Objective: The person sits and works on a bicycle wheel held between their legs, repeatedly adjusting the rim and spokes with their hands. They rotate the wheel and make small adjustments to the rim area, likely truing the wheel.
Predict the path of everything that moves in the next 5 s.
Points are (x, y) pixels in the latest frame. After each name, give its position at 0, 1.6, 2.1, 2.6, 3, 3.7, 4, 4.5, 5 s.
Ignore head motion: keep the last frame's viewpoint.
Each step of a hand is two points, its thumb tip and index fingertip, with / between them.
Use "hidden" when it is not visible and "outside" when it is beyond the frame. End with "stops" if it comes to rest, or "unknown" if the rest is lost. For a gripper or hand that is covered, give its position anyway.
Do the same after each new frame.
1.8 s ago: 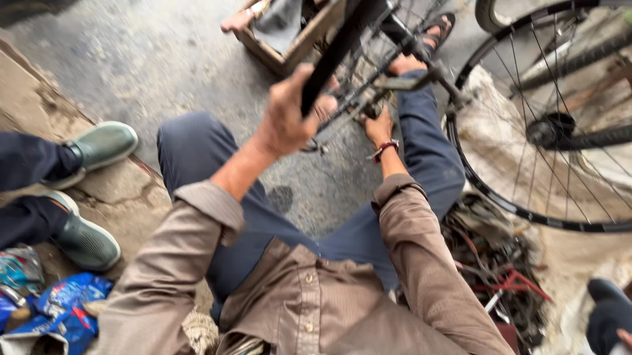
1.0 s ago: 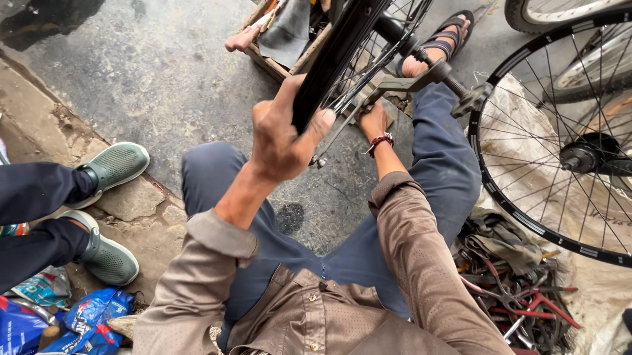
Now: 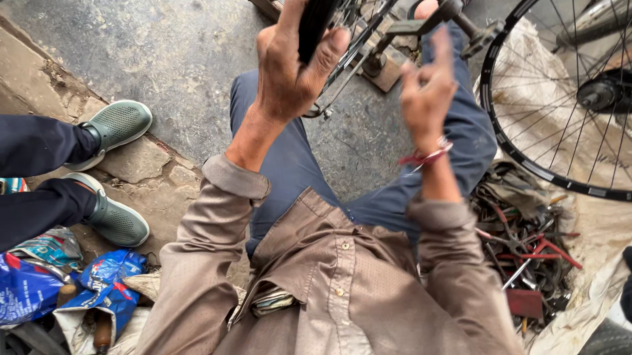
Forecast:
black spoked bicycle wheel: (338, 25) (318, 61) stops
left hand: (342, 39)/outside (302, 103)/(285, 80) (302, 103)/(285, 79) stops
right hand: (410, 65)/(444, 29) (421, 23)/(413, 26) unknown

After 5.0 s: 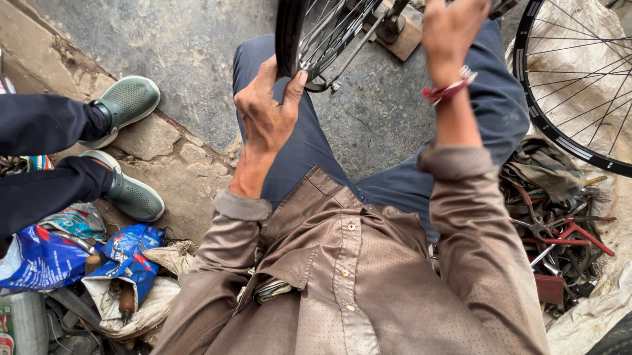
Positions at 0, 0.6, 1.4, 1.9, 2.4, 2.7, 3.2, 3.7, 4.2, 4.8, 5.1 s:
black spoked bicycle wheel: (322, 28) (317, 34) (314, 38) stops
round metal spoke wrench: hidden (378, 104) (361, 114) (357, 112) (334, 115) stops
left hand: (304, 72)/(290, 53) (303, 77)/(289, 57) (305, 78)/(294, 67) (297, 67)/(285, 54) (303, 74)/(280, 42) (302, 64)/(277, 29) (301, 85)/(282, 61) (304, 75)/(287, 51) (302, 71)/(285, 51) stops
right hand: outside (381, 102)/(383, 86) (361, 99)/(361, 90) (360, 92)/(353, 89) (349, 83)/(323, 86) stops

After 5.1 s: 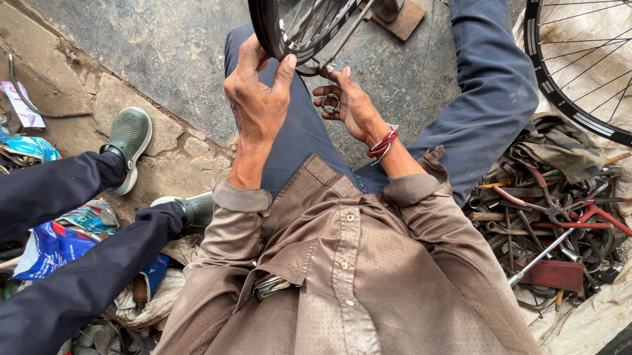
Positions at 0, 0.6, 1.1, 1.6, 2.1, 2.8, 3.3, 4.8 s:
black spoked bicycle wheel: (300, 22) (301, 23) (302, 23) (303, 23) (303, 24) (303, 25) (304, 24) outside
round metal spoke wrench: (331, 103) (330, 103) (329, 104) (330, 104) (330, 104) (330, 104) (361, 92) (328, 34)
left hand: (292, 56)/(273, 36) (292, 45)/(267, 18) (296, 76)/(272, 43) (299, 69)/(283, 55) (300, 65)/(288, 55) (297, 62)/(282, 47) (297, 62)/(283, 49) (306, 65)/(291, 54)
right hand: (349, 67)/(318, 72) (349, 67)/(318, 73) (348, 68)/(318, 74) (348, 67)/(315, 74) (348, 67)/(316, 75) (348, 66)/(315, 73) (357, 90)/(362, 70) (323, 27)/(322, 17)

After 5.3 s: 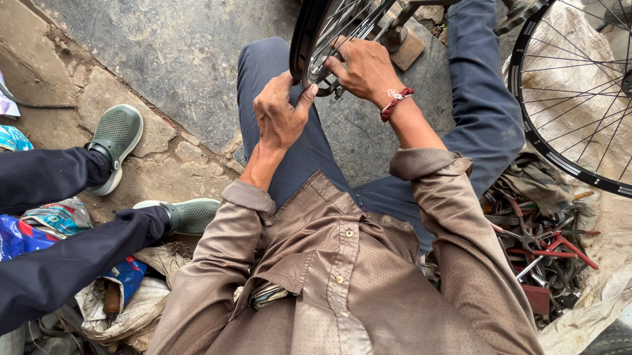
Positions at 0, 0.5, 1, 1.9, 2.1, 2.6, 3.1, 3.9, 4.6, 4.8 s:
right hand: (326, 60)/(335, 50) (326, 56)/(326, 61) (339, 62)/(321, 41) (341, 63)/(327, 28) (327, 61)/(330, 36) (339, 60)/(332, 49) (348, 57)/(352, 44) (329, 51)/(338, 45) (324, 55)/(336, 53) (324, 55)/(335, 51)

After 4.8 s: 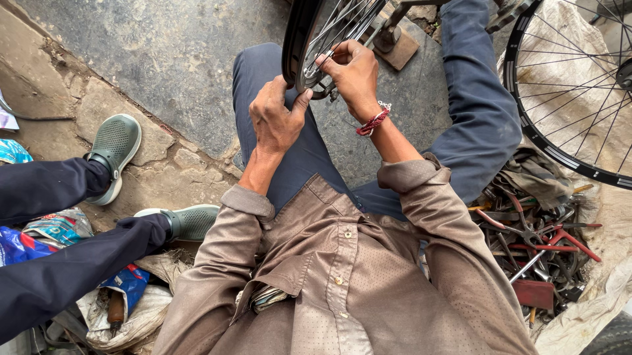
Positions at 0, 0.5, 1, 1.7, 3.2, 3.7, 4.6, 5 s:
black spoked bicycle wheel: (326, 30) (327, 28) (324, 27) (323, 27) (327, 26) (326, 24) (323, 27) (332, 18)
right hand: (319, 58)/(329, 53) (330, 58)/(335, 44) (343, 66)/(323, 46) (338, 63)/(316, 51) (322, 64)/(321, 43) (333, 64)/(327, 46) (319, 52)/(324, 58) (316, 56)/(327, 56)

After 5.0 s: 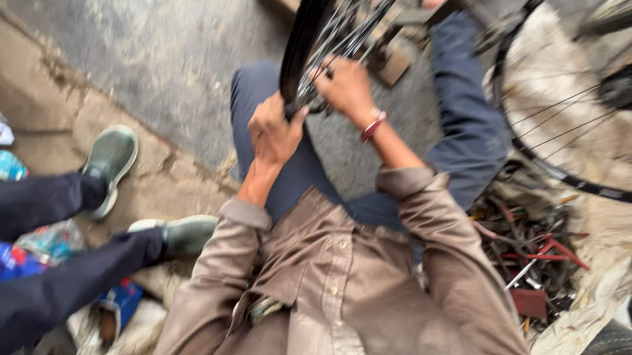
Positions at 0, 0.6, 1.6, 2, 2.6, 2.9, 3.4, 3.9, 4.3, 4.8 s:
black spoked bicycle wheel: (328, 37) outside (332, 30) (333, 33) (330, 39) (330, 40) (330, 40) (328, 36) (328, 37) (325, 41)
round metal spoke wrench: (324, 73) (316, 74) (346, 69) (334, 74) (326, 78) (325, 78) (322, 73) (324, 77) stops
right hand: (312, 72)/(323, 72) (312, 80)/(304, 55) (345, 68)/(348, 59) (328, 75)/(327, 60) (316, 85)/(323, 72) (318, 84)/(320, 73) (330, 79)/(307, 63) (328, 75)/(315, 68) (320, 78)/(320, 66) (332, 81)/(322, 69)

